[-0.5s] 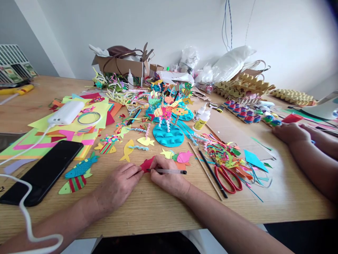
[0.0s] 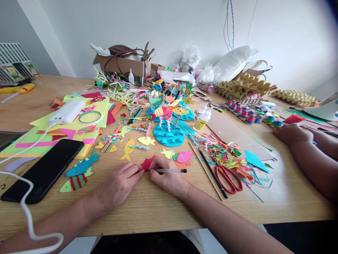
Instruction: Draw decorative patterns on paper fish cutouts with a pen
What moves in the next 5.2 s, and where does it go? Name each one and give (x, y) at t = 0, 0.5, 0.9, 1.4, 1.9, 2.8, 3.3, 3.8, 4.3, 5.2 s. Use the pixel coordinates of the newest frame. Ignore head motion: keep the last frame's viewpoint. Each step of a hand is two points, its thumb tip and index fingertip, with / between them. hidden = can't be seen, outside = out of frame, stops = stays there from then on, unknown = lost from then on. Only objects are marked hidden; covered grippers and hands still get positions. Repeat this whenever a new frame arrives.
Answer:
clear pen with black end: (167, 170) (167, 170) (167, 170) (167, 171) (170, 168) (169, 170) (170, 167) (169, 169) (168, 169) (172, 163)
right hand: (153, 172)/(152, 173) (153, 171)/(152, 173) (154, 171)/(154, 172) (154, 173)/(154, 174) (156, 170)/(155, 170) (154, 172)/(155, 173) (156, 169)/(156, 169) (155, 170)/(156, 171) (155, 171)/(155, 172) (158, 166)/(158, 166)

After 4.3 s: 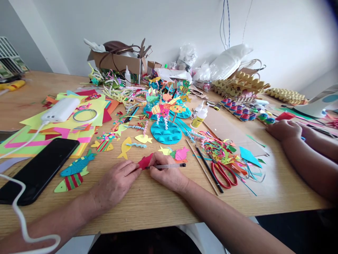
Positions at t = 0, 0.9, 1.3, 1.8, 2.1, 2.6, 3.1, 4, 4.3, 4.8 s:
clear pen with black end: (166, 166) (170, 160) (168, 156) (168, 162) stops
left hand: (134, 175)/(143, 170) (133, 175)/(144, 171) (139, 179)/(148, 172) (140, 181)/(148, 171) (140, 182)/(148, 172) (140, 182)/(148, 171) (140, 181)/(148, 171) (140, 181)/(149, 171) (141, 181)/(151, 170) (141, 182)/(151, 169)
right hand: (152, 169)/(152, 169) (156, 164)/(156, 163) (155, 163)/(155, 162) (155, 167)/(153, 166) (154, 167)/(153, 167) (153, 167)/(153, 167) (154, 167)/(155, 167) stops

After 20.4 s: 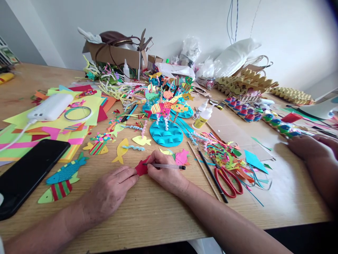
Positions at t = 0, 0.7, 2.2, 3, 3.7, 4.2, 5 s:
left hand: (128, 180)/(140, 178) (126, 182)/(140, 178) (125, 180)/(141, 177) (137, 177)/(147, 173) (135, 181)/(147, 173) stops

